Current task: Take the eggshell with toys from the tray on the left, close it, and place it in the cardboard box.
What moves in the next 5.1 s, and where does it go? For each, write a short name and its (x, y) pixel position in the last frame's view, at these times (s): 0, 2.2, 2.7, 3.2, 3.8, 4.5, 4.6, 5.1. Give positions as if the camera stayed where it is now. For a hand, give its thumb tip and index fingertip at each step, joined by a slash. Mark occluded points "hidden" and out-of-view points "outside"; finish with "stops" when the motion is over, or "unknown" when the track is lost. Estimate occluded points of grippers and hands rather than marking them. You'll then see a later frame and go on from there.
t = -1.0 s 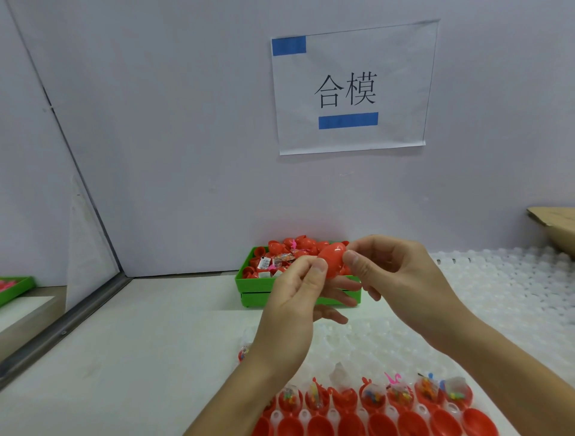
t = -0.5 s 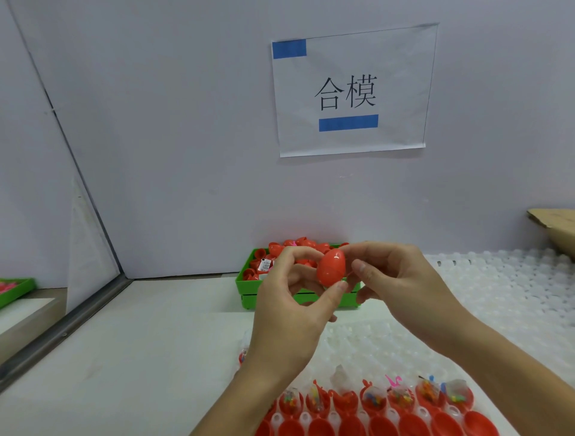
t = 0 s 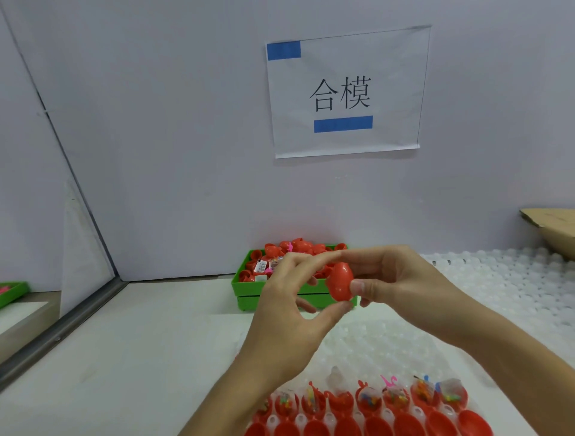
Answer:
red plastic toy egg: (340, 281) outside hidden hidden hidden hidden hidden hidden
red plastic toy egg: hidden hidden (279, 397) (279, 397) (279, 397) (281, 401) (286, 390) (323, 368)

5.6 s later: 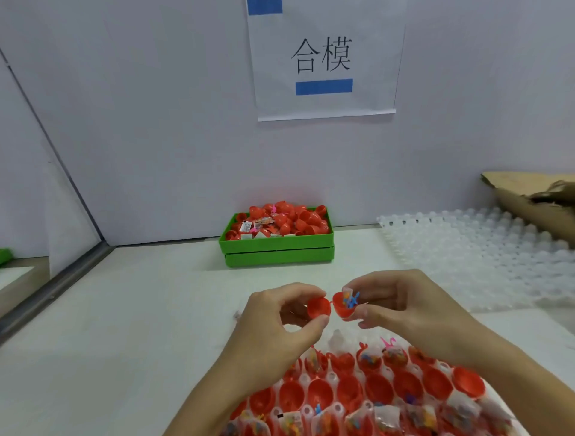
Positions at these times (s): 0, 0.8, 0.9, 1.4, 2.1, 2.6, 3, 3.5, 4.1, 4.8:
red plastic toy egg: (332, 307) (333, 318) (330, 320) (334, 324) (334, 325) (338, 333) (339, 329) (335, 326) (341, 312) (344, 318)
left hand: (323, 316)/(329, 297) (336, 329)/(353, 293) (332, 327)/(352, 297) (335, 332)/(351, 304) (337, 334)/(350, 310) (335, 341)/(351, 316) (339, 339)/(351, 305) (337, 333)/(356, 300) (335, 331)/(320, 290) (333, 332)/(343, 304)
right hand: (354, 313)/(342, 297) (350, 327)/(342, 307) (347, 331)/(338, 309) (352, 314)/(342, 313) (353, 315)/(342, 312) (356, 318)/(343, 318) (353, 312)/(342, 318) (347, 333)/(330, 311) (355, 317)/(341, 301) (350, 337)/(338, 304)

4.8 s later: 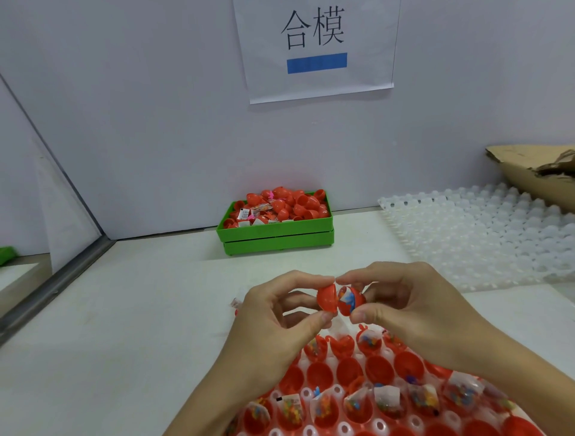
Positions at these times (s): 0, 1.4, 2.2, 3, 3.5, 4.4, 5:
left hand: (331, 315)/(339, 286) (336, 312)/(342, 293) (341, 315)/(344, 293) (336, 311)/(337, 280) (343, 319)/(336, 284) (347, 324)/(340, 289) (341, 308)/(333, 274)
right hand: (348, 319)/(333, 286) (344, 317)/(335, 308) (342, 318)/(334, 308) (344, 316)/(341, 289) (347, 312)/(338, 286) (357, 304)/(342, 296) (346, 299)/(322, 281)

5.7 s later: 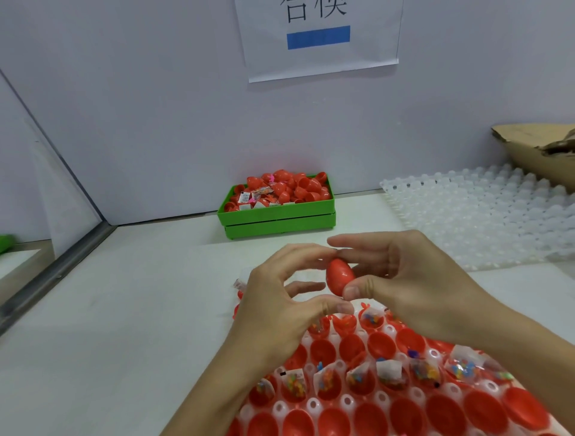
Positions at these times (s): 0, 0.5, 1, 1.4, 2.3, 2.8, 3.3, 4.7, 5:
red plastic toy egg: (341, 277) (341, 287) (338, 270) (336, 276) (333, 282) (331, 260) (331, 261) (328, 264) (331, 272)
left hand: (352, 305)/(343, 250) (334, 310)/(343, 263) (337, 296)/(342, 246) (341, 302)/(336, 258) (327, 299)/(339, 251) (336, 280)/(345, 237) (338, 285)/(336, 244) (346, 275)/(338, 254) (351, 291)/(340, 245)
right hand: (340, 296)/(323, 239) (355, 305)/(325, 261) (345, 294)/(330, 237) (347, 282)/(336, 249) (341, 285)/(332, 277) (346, 277)/(334, 250) (338, 271)/(336, 253) (345, 253)/(326, 250) (337, 273)/(325, 257)

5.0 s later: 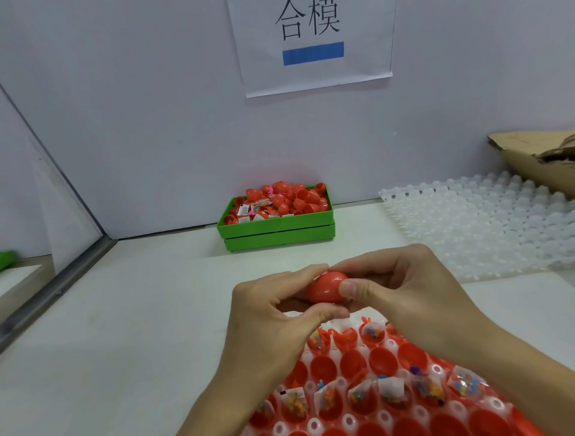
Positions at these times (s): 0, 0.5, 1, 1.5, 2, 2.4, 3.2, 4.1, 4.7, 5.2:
red plastic toy egg: (329, 288) (329, 286) (331, 288) (330, 289) (333, 286) (342, 285) (338, 289) (332, 273) (319, 270) (322, 275)
left hand: (350, 306)/(338, 260) (341, 300)/(336, 261) (345, 301)/(340, 262) (345, 302)/(337, 262) (338, 295)/(336, 264) (356, 309)/(346, 258) (336, 310)/(354, 269) (334, 289)/(335, 258) (306, 262)/(333, 273) (302, 256)/(337, 291)
right hand: (335, 289)/(323, 273) (337, 287)/(326, 273) (339, 291)/(329, 278) (337, 289)/(327, 279) (319, 301)/(308, 295) (341, 299)/(313, 270) (342, 305)/(319, 256) (339, 279)/(330, 265) (346, 257)/(332, 274) (337, 279)/(326, 267)

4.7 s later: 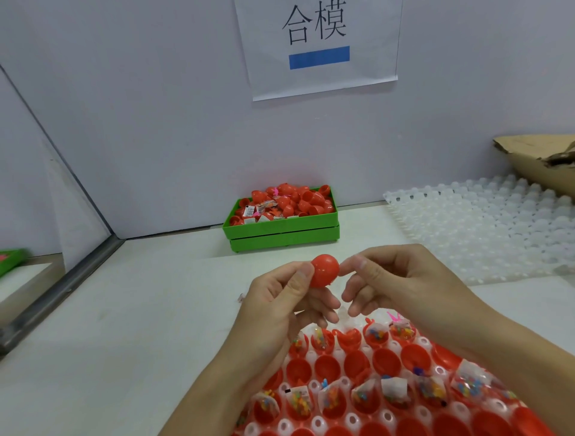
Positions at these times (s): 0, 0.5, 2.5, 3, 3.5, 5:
red plastic toy egg: (323, 271) (327, 276) (490, 168) hidden hidden hidden
red plastic toy egg: (242, 298) (242, 298) (242, 298) (242, 298) (242, 298) (245, 315)
left hand: (311, 263)/(338, 275) (307, 258)/(341, 292) (258, 273)/(264, 283) unknown
right hand: (351, 259)/(336, 276) (341, 280)/(330, 268) (499, 161)/(478, 175) unknown

